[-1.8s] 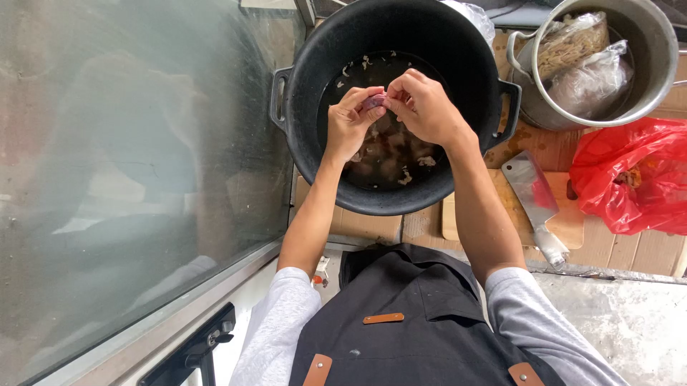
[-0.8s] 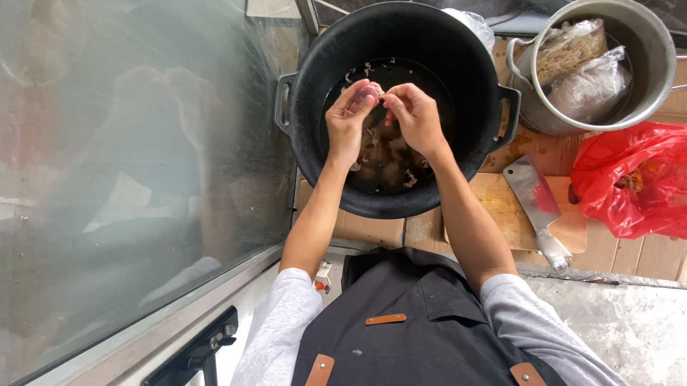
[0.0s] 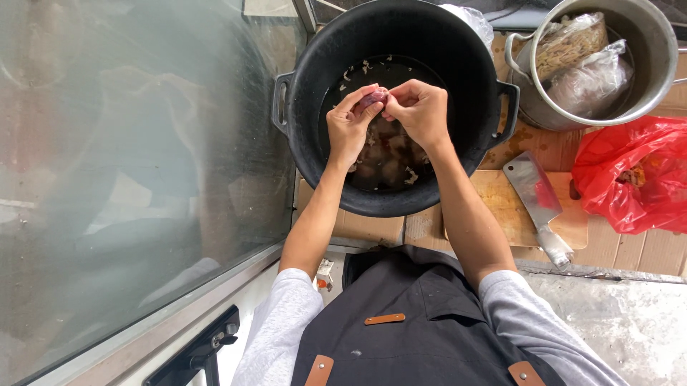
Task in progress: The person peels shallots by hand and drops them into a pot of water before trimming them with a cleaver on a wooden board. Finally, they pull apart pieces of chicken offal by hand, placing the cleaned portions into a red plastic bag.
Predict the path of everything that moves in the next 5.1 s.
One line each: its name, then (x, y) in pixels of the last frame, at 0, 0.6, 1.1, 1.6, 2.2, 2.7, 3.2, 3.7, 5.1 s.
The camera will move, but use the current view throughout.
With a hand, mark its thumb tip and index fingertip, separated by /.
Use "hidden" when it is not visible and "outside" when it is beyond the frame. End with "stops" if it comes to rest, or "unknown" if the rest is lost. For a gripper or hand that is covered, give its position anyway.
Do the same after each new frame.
purple chicken gizzard: (375, 99) (373, 99) (373, 94) (377, 97) (380, 99) (383, 98) (386, 101) (384, 96) (407, 96)
left hand: (381, 104)/(376, 85) (378, 105)/(376, 89) (367, 97)/(369, 82) (377, 105)/(378, 82) (383, 104)/(378, 86) (390, 105)/(386, 87) (393, 108)/(390, 90) (386, 102)/(385, 85) (371, 91)/(380, 93)
right hand: (388, 94)/(388, 95) (387, 94)/(386, 95) (404, 86)/(401, 85) (401, 118)/(397, 118) (389, 98)/(387, 103) (394, 99)/(385, 88) (395, 130)/(407, 125) (385, 97)/(378, 92) (420, 81)/(401, 93)

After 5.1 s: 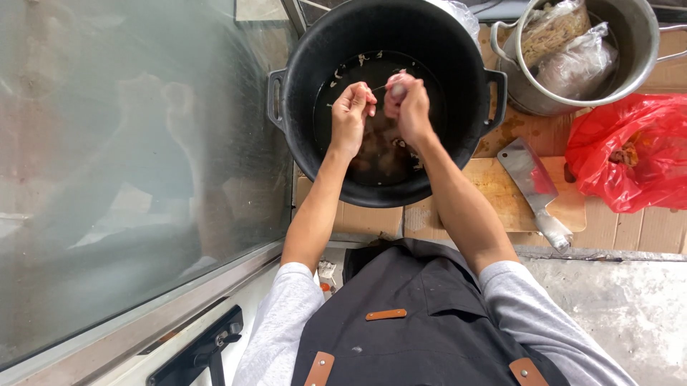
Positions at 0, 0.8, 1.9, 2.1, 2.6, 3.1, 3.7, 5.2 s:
purple chicken gizzard: (398, 90) (392, 99) (397, 95) (396, 95) (390, 104) (385, 111) (403, 119) (387, 142)
left hand: (362, 87)/(371, 89) (385, 99)/(385, 86) (389, 108)/(387, 107) (384, 104)/(382, 104) (377, 128)/(376, 115) (387, 113)/(386, 99) (393, 109)/(396, 97) (393, 142)/(387, 130)
right hand: (410, 75)/(391, 88) (405, 72)/(391, 107) (407, 70)/(393, 100) (407, 69)/(390, 101) (387, 97)/(400, 114) (388, 101)/(384, 115) (408, 111)/(398, 122) (397, 155)/(401, 157)

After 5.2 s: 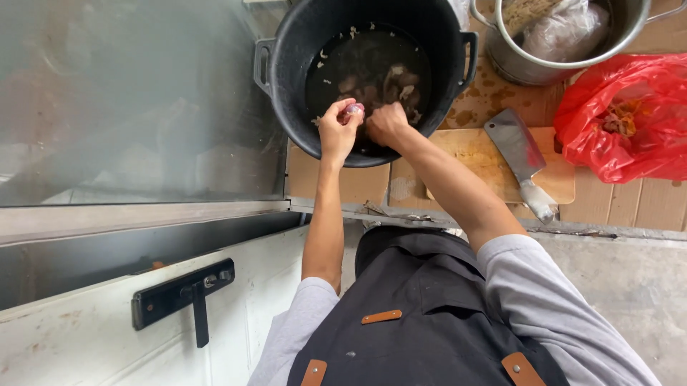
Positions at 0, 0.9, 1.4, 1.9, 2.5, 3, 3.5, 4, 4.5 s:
purple chicken gizzard: (354, 110) (351, 102) (371, 107) (477, 162) (491, 176) (491, 173) (485, 165) stops
steel cleaver with white wrapped handle: (518, 158) (518, 158) (518, 158) (504, 157) (501, 159) (504, 162) (495, 170) (494, 177) (490, 182)
left hand: (360, 110)/(355, 99) (351, 101)/(346, 93) (373, 116)/(363, 95) (484, 165)/(474, 149) (496, 176)/(486, 169) (490, 176)/(489, 166) (486, 166)/(487, 156) (485, 166)/(485, 159) (484, 167)/(483, 160)
right hand: (374, 130)/(379, 132) (388, 111)/(390, 104) (396, 110)/(392, 84) (511, 175)/(526, 165) (508, 193)/(536, 173) (519, 189)/(526, 179) (504, 192)/(513, 184) (499, 198)/(508, 195) (495, 201)/(506, 203)

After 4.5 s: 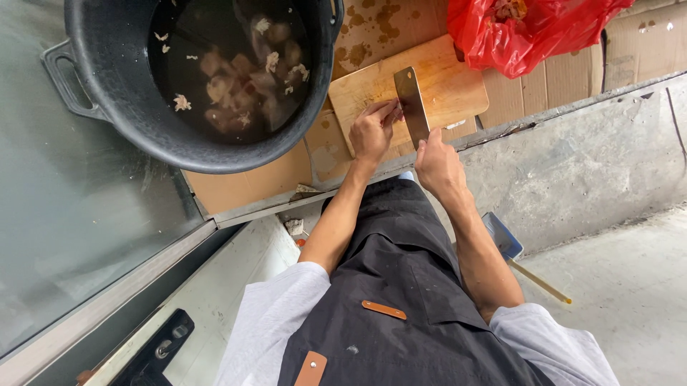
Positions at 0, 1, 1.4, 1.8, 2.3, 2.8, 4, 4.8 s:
steel cleaver with white wrapped handle: (414, 116) (408, 101) (412, 120) (400, 96) (407, 109) (404, 112) (403, 111) (404, 117)
right hand: (420, 142)/(433, 139) (411, 131)/(424, 124) (417, 151)/(429, 146) (408, 126)/(420, 118) (415, 137)/(428, 128) (413, 139)/(425, 131) (413, 139)/(425, 132) (417, 144)/(429, 136)

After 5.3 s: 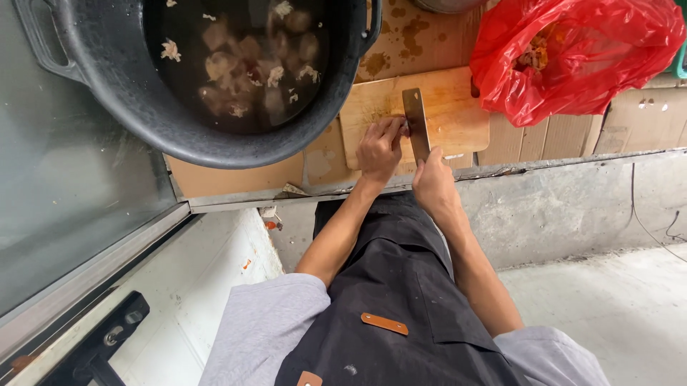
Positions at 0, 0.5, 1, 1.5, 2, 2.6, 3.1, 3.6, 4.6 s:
purple chicken gizzard: (405, 127) (408, 128) (413, 124) (411, 126) (424, 128) (571, 67) (586, 42) (559, 40) (555, 37)
steel cleaver with white wrapped handle: (418, 133) (419, 109) (452, 110) (452, 109) (468, 112) stops
left hand: (401, 128)/(401, 119) (405, 129)/(407, 119) (417, 130)/(402, 111) (412, 133)/(405, 116) (416, 132)/(417, 118) (562, 61)/(570, 43) (582, 33)/(579, 24) (551, 32)/(549, 25) (552, 29)/(547, 23)
right hand: (419, 161)/(432, 156) (420, 136)/(428, 133) (446, 137)/(461, 129) (438, 135)/(461, 121) (430, 133)/(434, 117) (588, 67)/(583, 43) (600, 36)/(590, 18) (577, 33)/(565, 20) (571, 35)/(562, 29)

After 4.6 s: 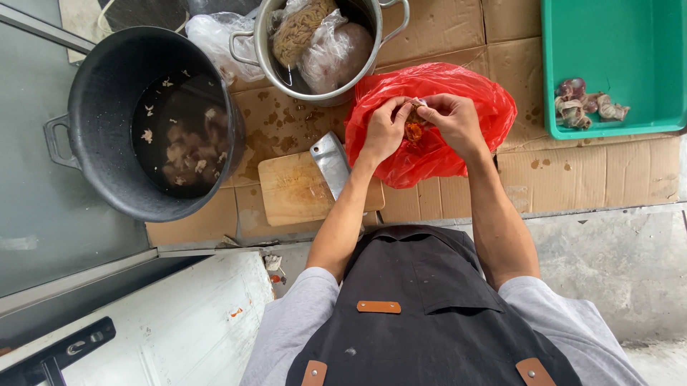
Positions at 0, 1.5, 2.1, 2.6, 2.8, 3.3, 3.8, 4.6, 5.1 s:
purple chicken gizzard: (415, 109) (411, 117) (408, 119) (406, 121) (407, 122) (407, 122) (410, 123) (407, 123) (403, 129)
left hand: (409, 105)/(411, 99) (402, 109)/(409, 108) (397, 115)/(406, 109) (391, 112)/(405, 114) (405, 112)/(408, 119) (397, 114)/(405, 118) (399, 116)/(407, 119) (400, 118)/(405, 122) (389, 120)/(401, 123)
right hand: (422, 108)/(420, 103) (415, 119)/(408, 109) (417, 116)/(413, 109) (416, 121)/(414, 110) (410, 129)/(412, 112) (414, 119)/(407, 113) (418, 113)/(407, 113) (414, 120)/(408, 119) (447, 96)/(442, 97)

